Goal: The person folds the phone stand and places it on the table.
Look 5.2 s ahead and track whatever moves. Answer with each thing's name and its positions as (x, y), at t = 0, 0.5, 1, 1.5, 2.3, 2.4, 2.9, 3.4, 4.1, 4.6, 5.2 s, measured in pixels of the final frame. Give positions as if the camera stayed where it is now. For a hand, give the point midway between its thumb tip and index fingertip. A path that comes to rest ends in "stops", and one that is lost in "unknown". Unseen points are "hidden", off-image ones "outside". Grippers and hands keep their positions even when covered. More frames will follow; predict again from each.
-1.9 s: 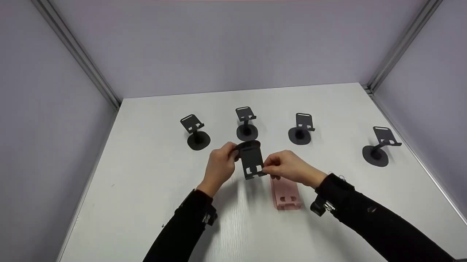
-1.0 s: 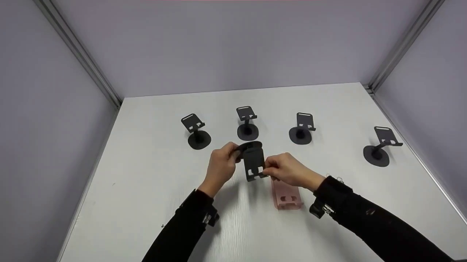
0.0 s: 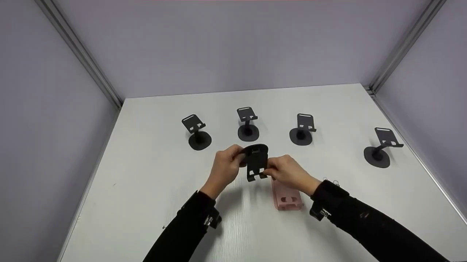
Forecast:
black folding phone stand: (256, 161) (257, 160) (258, 160) (257, 160) (254, 167) (253, 170) (251, 184) (247, 192) (243, 196) stops
left hand: (245, 156) (247, 158) (248, 159) (247, 159) (244, 165) (244, 167) (241, 180) (237, 188) (229, 190) (227, 192) (220, 169)
right hand: (264, 174) (263, 172) (263, 172) (262, 173) (264, 180) (264, 180) (270, 173) (278, 166) (289, 159) (295, 165) (296, 168)

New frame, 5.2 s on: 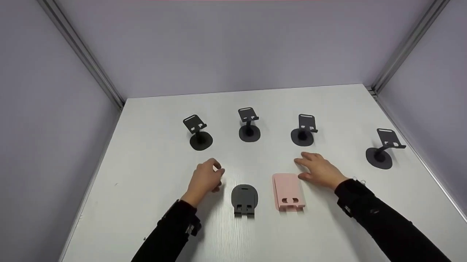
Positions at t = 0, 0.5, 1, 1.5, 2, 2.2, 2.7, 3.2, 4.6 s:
black folding phone stand: (198, 132) (198, 132) (198, 132) (198, 132) (200, 135) (199, 138) (202, 138) (200, 144) (204, 160)
left hand: (221, 170) (204, 151) (191, 136) (183, 126) (187, 129) (191, 129) (187, 130) (190, 133) (193, 149)

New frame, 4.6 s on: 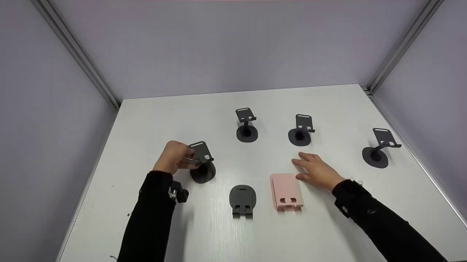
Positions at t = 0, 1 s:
black folding phone stand: (202, 161) (227, 151)
left hand: (191, 150) (219, 144)
right hand: (294, 169) (282, 153)

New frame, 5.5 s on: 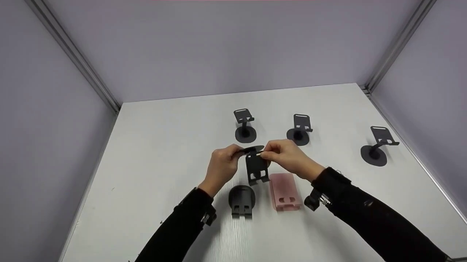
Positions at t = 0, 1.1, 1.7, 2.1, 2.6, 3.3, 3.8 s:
black folding phone stand: (255, 164) (254, 161) (248, 156) (249, 158) (250, 157) stops
left hand: (243, 152) (242, 149) (235, 144) (236, 145) (237, 145) (239, 147) (240, 148)
right hand: (261, 158) (259, 156) (260, 168) stops

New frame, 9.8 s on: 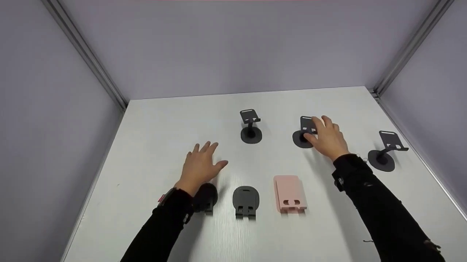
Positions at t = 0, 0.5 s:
left hand: (220, 153) (241, 150)

